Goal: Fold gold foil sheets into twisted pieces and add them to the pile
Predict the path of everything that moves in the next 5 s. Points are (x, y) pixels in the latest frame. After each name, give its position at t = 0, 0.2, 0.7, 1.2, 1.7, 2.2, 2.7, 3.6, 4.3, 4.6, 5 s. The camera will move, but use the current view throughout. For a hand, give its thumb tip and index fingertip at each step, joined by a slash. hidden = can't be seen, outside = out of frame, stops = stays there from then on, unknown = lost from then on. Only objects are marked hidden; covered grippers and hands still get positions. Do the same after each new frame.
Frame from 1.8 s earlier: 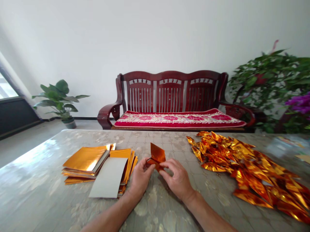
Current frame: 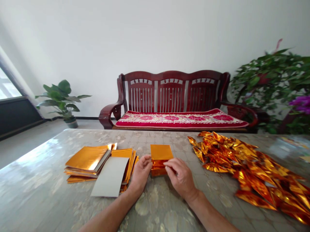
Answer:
gold foil sheet with white back: (161, 160) (160, 158) (162, 159) (160, 155) (163, 165) (160, 167) (160, 167) (164, 164) (160, 159) (163, 159) (158, 160)
left hand: (155, 161)/(153, 157) (155, 161)/(153, 157) (156, 161)/(154, 158) (156, 161)/(151, 161) (159, 171)/(156, 160) (158, 169)/(155, 161) (158, 167)/(153, 160) (163, 171)/(163, 171) (157, 168)/(159, 171) (150, 169)/(155, 163) (156, 167)/(160, 166)
right hand: (168, 166)/(164, 165) (173, 162)/(171, 156) (168, 162)/(168, 156) (167, 163)/(169, 154) (172, 166)/(166, 153) (165, 168)/(160, 158) (162, 168)/(163, 168) (163, 164)/(165, 165) (162, 168)/(162, 169) (170, 164)/(168, 166) (169, 164)/(167, 165)

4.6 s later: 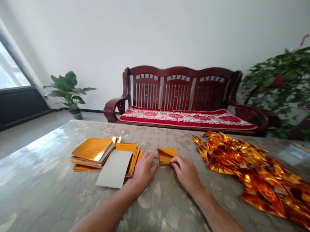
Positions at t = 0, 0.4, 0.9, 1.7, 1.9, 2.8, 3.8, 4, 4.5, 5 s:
left hand: (154, 164)/(158, 159) (160, 163)/(164, 162) (164, 164)/(166, 166) (163, 167)/(165, 166) (162, 166)/(163, 170) (160, 164)/(160, 169) (159, 163)/(157, 168) (159, 163)/(157, 169) (157, 163)/(156, 168) (157, 163)/(155, 167)
right hand: (174, 162)/(172, 164) (173, 162)/(171, 162) (170, 161)/(169, 164) (166, 167)/(166, 168) (166, 168)/(166, 168) (173, 166)/(172, 168) (174, 164)/(174, 168) stops

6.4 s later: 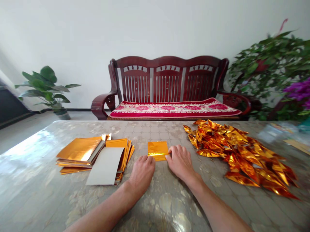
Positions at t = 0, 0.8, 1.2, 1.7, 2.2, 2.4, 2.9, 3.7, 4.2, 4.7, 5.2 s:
gold foil sheet with white back: (157, 151) (158, 149) (158, 148) (156, 150) (155, 155) (156, 143) (156, 142) (155, 151) stops
left hand: (152, 166)/(153, 166) (150, 160)/(152, 160) (149, 156)/(153, 155) (149, 151)/(149, 154) (148, 150)/(147, 147) (158, 160)/(157, 155) (158, 158)/(160, 153) (155, 159)/(155, 162) (150, 159)/(152, 159) (149, 154)/(149, 156) (149, 152)/(149, 157)
right hand: (168, 155)/(170, 153) (164, 157)/(164, 159) (165, 153)/(165, 157) (161, 154)/(162, 157) (159, 155)/(159, 157) (160, 151)/(160, 150) (158, 151)/(158, 154) (161, 159)/(160, 160) (161, 157)/(161, 158) (161, 153)/(162, 156) (163, 150)/(162, 153)

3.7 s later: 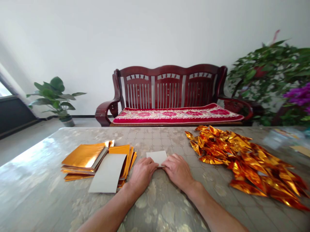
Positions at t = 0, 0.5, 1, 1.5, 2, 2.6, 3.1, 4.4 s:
left hand: (157, 166)/(158, 170) (153, 166)/(154, 167) (151, 161)/(152, 163) (151, 158)/(151, 164) (151, 159)/(149, 167) (152, 159)/(155, 159) (153, 159)/(153, 163) (152, 158)/(147, 161)
right hand: (163, 166)/(162, 167) (163, 164)/(164, 165) (163, 160)/(164, 163) (165, 157)/(164, 160) (166, 156)/(165, 162) (166, 159)/(164, 161) (164, 160)/(165, 162) (165, 157)/(168, 159)

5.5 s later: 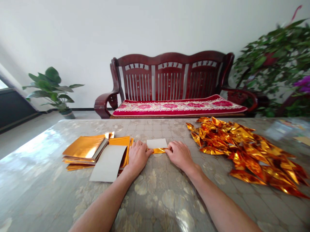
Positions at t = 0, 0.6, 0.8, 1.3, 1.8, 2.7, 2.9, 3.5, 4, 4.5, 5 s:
left hand: (152, 150)/(147, 152) (150, 150)/(153, 146) (154, 155)/(158, 154) (154, 158)/(158, 154) (150, 159)/(153, 151) (150, 159)/(153, 152) (149, 159)/(152, 152) (149, 157)/(151, 157) (153, 155)/(152, 152) (153, 149)/(156, 150) (157, 153)/(161, 149)
right hand: (167, 149)/(169, 152) (167, 149)/(168, 146) (165, 149)/(165, 149) (163, 155)/(160, 153) (169, 156)/(165, 152) (161, 164)/(159, 150) (166, 164)/(164, 151) (171, 153)/(170, 153) (169, 149)/(169, 151) (170, 147)/(170, 146) (167, 151)/(167, 154)

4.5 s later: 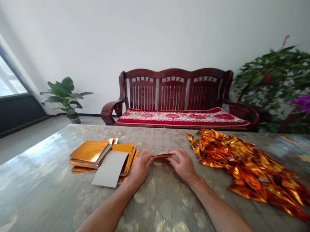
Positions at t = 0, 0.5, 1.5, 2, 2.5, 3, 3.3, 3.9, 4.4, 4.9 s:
gold foil sheet with white back: (162, 157) (162, 157) (160, 167) (161, 168) (160, 170) (162, 167) (162, 164) (160, 164) stops
left hand: (153, 157)/(156, 158) (157, 161)/(161, 158) (155, 163)/(154, 161) (155, 164)/(154, 161) (155, 165)/(156, 161) (155, 170)/(162, 172) (160, 175)/(161, 167) (154, 171)/(158, 166) (156, 163)/(156, 167) (155, 161)/(152, 163)
right hand: (170, 156)/(170, 155) (167, 160)/(167, 163) (168, 161)/(165, 161) (169, 161)/(165, 160) (167, 163)/(163, 162) (166, 165)/(165, 166) (168, 170)/(165, 165) (167, 166)/(167, 167) (170, 158)/(171, 163) (169, 158)/(170, 162)

